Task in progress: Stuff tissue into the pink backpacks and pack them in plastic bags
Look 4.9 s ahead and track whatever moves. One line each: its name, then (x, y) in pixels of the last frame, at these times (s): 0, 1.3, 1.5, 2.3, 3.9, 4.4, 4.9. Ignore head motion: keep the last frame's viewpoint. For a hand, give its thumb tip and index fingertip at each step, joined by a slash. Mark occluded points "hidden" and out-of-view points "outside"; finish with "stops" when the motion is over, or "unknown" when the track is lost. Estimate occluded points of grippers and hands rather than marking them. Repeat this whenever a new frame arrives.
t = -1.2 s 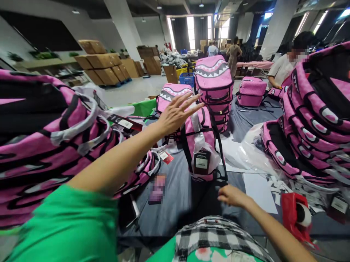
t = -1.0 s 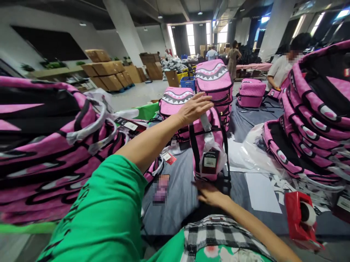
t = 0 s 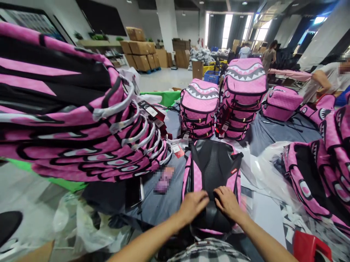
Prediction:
pink backpack with black back panel and straps: (212, 186) (212, 170) (210, 170) (213, 174) (216, 175) (218, 175) (215, 170)
left hand: (205, 199)/(206, 198) (183, 145)/(181, 146) (181, 139)/(183, 143) (206, 141)/(203, 139) (231, 155)/(234, 151) (232, 149)/(236, 149) (226, 194)/(226, 196)
right hand: (216, 196)/(212, 191) (187, 155)/(190, 159) (188, 148)/(185, 148) (218, 178)/(217, 177) (241, 145)/(246, 147) (242, 144)/(244, 145) (222, 145)/(224, 142)

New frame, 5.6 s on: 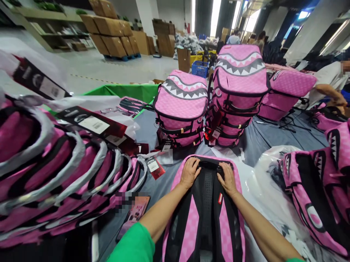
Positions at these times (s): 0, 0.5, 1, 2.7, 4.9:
pink backpack with black back panel and straps: (206, 215) (206, 213) (207, 211) (214, 193) (212, 194)
left hand: (199, 169)/(201, 162) (202, 168)/(200, 167) (217, 184)/(212, 168) (216, 178)/(211, 167) (211, 172)/(210, 164)
right hand: (219, 174)/(217, 165) (215, 174)/(215, 169) (214, 166)/(214, 163) (181, 176)/(174, 177) (175, 185)/(174, 177)

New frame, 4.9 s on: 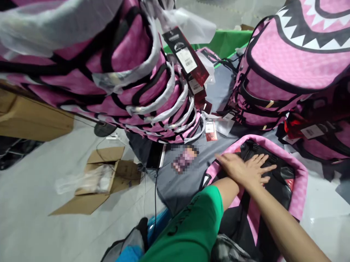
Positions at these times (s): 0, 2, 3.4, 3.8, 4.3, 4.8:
pink backpack with black back panel and straps: (260, 200) (255, 200) (254, 194) (255, 194) (248, 209) (234, 201)
left hand: (269, 176)/(272, 167) (270, 176)/(273, 162) (185, 175)/(187, 163) (183, 174)/(183, 161) (229, 233)/(236, 206) (237, 220)/(237, 195)
right hand: (224, 162)/(225, 153) (241, 169)/(238, 157) (227, 220)/(222, 215) (227, 221)/(222, 216) (221, 227)/(218, 221) (237, 207)/(246, 194)

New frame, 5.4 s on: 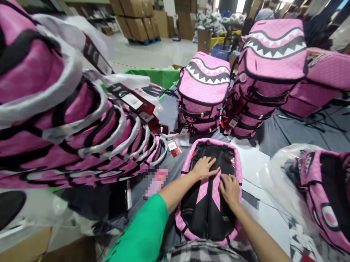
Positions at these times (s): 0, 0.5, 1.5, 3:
pink backpack with black back panel and straps: (211, 191) (219, 183) (212, 188) (215, 190)
left hand: (218, 172)/(216, 159) (220, 165)/(221, 152) (215, 193)/(218, 178) (202, 245)/(200, 232)
right hand: (224, 180)/(221, 173) (229, 149)/(227, 144) (217, 194)/(217, 179) (225, 244)/(219, 232)

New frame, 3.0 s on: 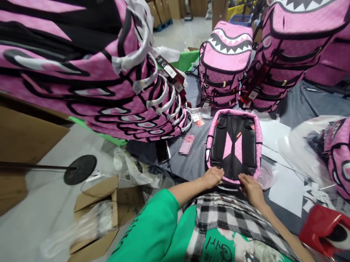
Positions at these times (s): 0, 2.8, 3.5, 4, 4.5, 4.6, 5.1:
pink backpack with black back panel and straps: (234, 148) hidden hidden (233, 147) (231, 152) (231, 154) (232, 156)

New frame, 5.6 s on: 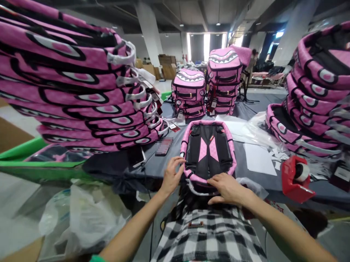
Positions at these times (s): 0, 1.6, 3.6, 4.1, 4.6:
pink backpack with black back panel and straps: (208, 154) (206, 140) (224, 120) stops
clear plastic bag of white printed sheets: (261, 129) (256, 127) (262, 133) (265, 135) (262, 139)
left hand: (183, 164)/(186, 163) (212, 149)/(214, 139) (251, 127)/(247, 125) (252, 128)/(252, 129) (247, 130)/(247, 131)
right hand: (208, 201)/(208, 183) (262, 122)/(264, 123) unknown

